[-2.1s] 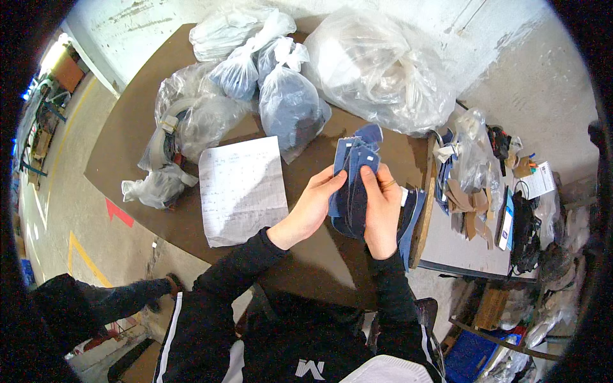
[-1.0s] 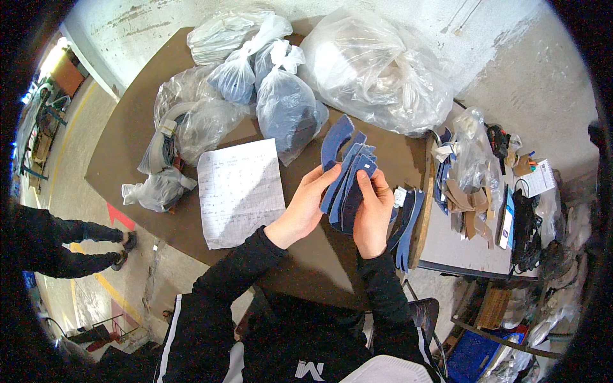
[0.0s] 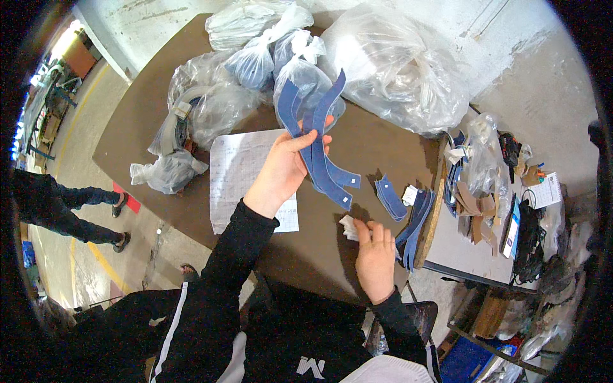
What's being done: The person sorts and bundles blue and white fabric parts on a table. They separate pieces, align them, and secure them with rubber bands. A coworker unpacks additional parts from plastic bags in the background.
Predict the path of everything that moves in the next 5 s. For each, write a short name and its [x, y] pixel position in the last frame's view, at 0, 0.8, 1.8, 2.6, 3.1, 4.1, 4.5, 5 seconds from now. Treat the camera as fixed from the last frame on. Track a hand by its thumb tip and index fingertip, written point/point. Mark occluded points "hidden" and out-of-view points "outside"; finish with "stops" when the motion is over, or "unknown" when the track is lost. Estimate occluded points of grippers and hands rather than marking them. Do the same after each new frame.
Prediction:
stack of curved blue fabric pieces: [316, 148] [368, 130] [323, 133] [336, 147] [358, 138] [317, 143] [311, 146] [316, 144]
stack of straight blue fabric strips: hidden hidden [361, 225] [361, 225] [361, 225] [379, 215] [322, 270] [369, 235]
left hand: [314, 128]/[321, 117] [360, 142]/[373, 152] [312, 119]/[334, 144] [312, 131]/[341, 160] [343, 159]/[358, 172] [316, 126]/[339, 134] [310, 122]/[334, 129] [315, 124]/[338, 130]
right hand: [367, 241]/[362, 221] [371, 148]/[378, 131] [329, 125]/[330, 103] [361, 153]/[357, 139] [395, 128]/[396, 100] [376, 220]/[372, 212] [341, 279]/[335, 263] [383, 253]/[384, 229]

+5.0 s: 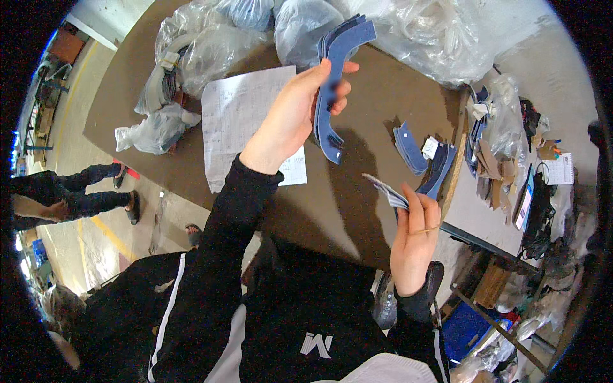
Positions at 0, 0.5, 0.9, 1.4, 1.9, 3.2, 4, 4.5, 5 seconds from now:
stack of curved blue fabric pieces: [329, 84] [363, 78] [361, 76] [349, 109] [367, 114] [360, 117] [365, 111] [366, 112] [399, 98]
stack of straight blue fabric strips: [389, 192] [409, 132] [374, 110] [353, 91] hidden hidden hidden hidden hidden
stack of short blue fabric pieces: [409, 148] [409, 148] [409, 148] [401, 144] [408, 126] [364, 85] hidden hidden hidden
long blue strips with white backing: [439, 170] [439, 170] [439, 170] [439, 170] [439, 170] [450, 179] [384, 105] [381, 110] hidden
left hand: [329, 61]/[356, 70] [359, 88]/[380, 90] [351, 90]/[373, 92] [339, 76]/[366, 81] [366, 103]/[381, 104] [352, 85]/[374, 94] [370, 107]/[377, 100] [376, 112]/[381, 104] [402, 135]/[407, 102]
right hand: [401, 214]/[405, 187] [399, 135]/[394, 120] [379, 115]/[376, 94] [415, 154]/[418, 139] [414, 126]/[410, 111] [453, 188]/[455, 180] [386, 123]/[392, 109] [408, 119]/[414, 105] [403, 121]/[414, 100]

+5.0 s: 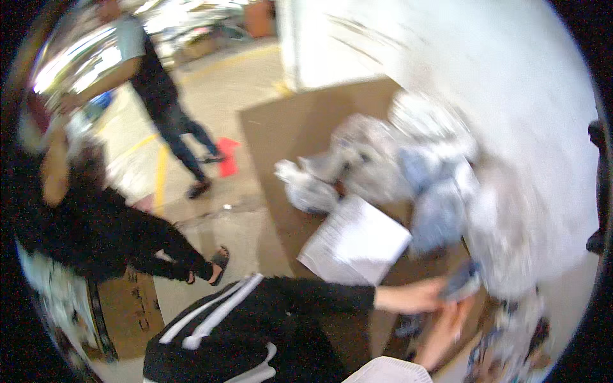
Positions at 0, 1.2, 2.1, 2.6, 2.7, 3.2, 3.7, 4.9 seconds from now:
stack of curved blue fabric pieces: [458, 285] [442, 273] [442, 274] [438, 288] [432, 287] [426, 284] [431, 271] [428, 287]
long blue strips with white backing: hidden hidden hidden hidden hidden [439, 282] [448, 271] [442, 288]
left hand: [445, 310]/[461, 291] [454, 278]/[448, 281] [454, 283]/[450, 280] [451, 295]/[445, 295] [444, 295]/[438, 296] [438, 283]/[434, 285] [438, 279]/[438, 271] [431, 292]/[436, 289]
right hand: [451, 302]/[465, 291] [433, 274]/[445, 262] [434, 278]/[444, 266] [450, 305]/[458, 295] [454, 318]/[463, 307] [435, 298]/[445, 283] [434, 290]/[448, 276] [442, 288]/[453, 271]

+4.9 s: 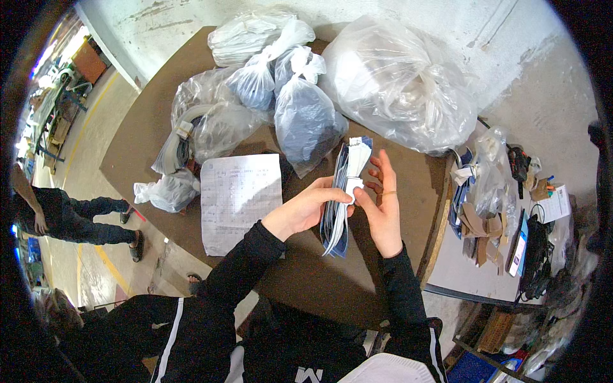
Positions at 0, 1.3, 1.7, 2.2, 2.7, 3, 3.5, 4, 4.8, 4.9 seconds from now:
stack of curved blue fabric pieces: [345, 194] [366, 196] [368, 192] [379, 186] [378, 182] [366, 169] [375, 209] [363, 219] [354, 223] [357, 224]
left hand: [350, 198]/[357, 190] [372, 208]/[378, 204] [369, 205]/[380, 185] [379, 196]/[384, 173] [378, 195]/[385, 176] [362, 173]/[376, 175] [378, 210]/[385, 220] [380, 205]/[379, 189] [374, 229]/[377, 230] [373, 226]/[372, 225]
right hand: [359, 187]/[361, 162] [356, 179]/[366, 173] [370, 181]/[379, 183] [377, 177]/[386, 192] [381, 180]/[387, 187] [409, 180]/[406, 155] [393, 188]/[387, 155] [354, 261]/[326, 228] [387, 191]/[381, 158] [371, 220]/[366, 193]

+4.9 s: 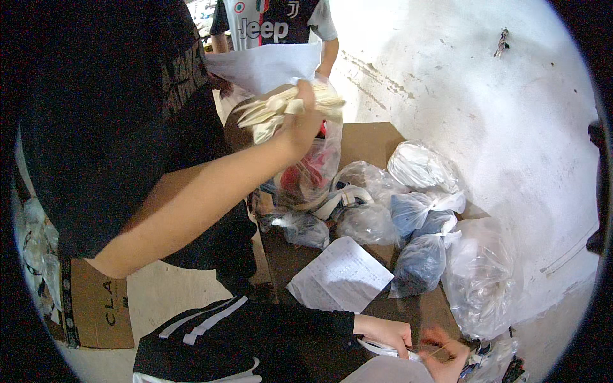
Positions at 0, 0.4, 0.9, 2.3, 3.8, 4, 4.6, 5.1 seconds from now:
stack of curved blue fabric pieces: [393, 350] [422, 296] [404, 343] [428, 323] [425, 310] [427, 307] [443, 294] [392, 210]
left hand: [403, 358]/[400, 357] [421, 298]/[426, 294] [406, 342]/[405, 343] [422, 317]/[428, 316] [424, 310]/[426, 313] [425, 306]/[427, 310] [416, 277]/[426, 292] [413, 302]/[415, 307]
right hand: [421, 351]/[429, 335] [471, 358]/[487, 334] [442, 337]/[447, 318] [420, 328]/[448, 312] [416, 326]/[433, 310] [414, 328]/[425, 315] [432, 317]/[443, 303] [376, 230]/[396, 211]

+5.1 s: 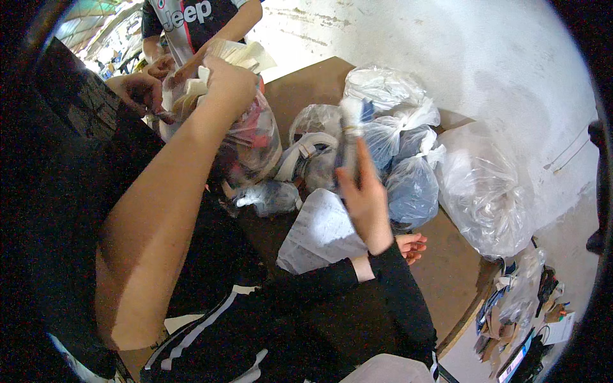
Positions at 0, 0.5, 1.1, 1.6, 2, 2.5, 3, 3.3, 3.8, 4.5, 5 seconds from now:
stack of curved blue fabric pieces: [351, 148] [322, 176] stops
handwritten paper sheet: [321, 233] [321, 233] [324, 241] [357, 228] [422, 259] [432, 264] [433, 258] stops
left hand: [417, 236]/[422, 240] [418, 237]/[423, 238] [260, 61]/[262, 53] [406, 293]/[404, 289] [417, 313]/[421, 309] [408, 286]/[419, 267] [411, 285]/[418, 268] [416, 291]/[427, 269] [417, 294]/[431, 274] unknown
right hand: [339, 176]/[356, 148] [409, 237]/[408, 219] [364, 247]/[368, 234] [389, 243]/[387, 235] [445, 272]/[443, 265] [450, 268]/[460, 254] [414, 268]/[411, 249] [365, 237]/[350, 221] [375, 243]/[358, 231] [341, 247]/[342, 236] [341, 251]/[343, 236]

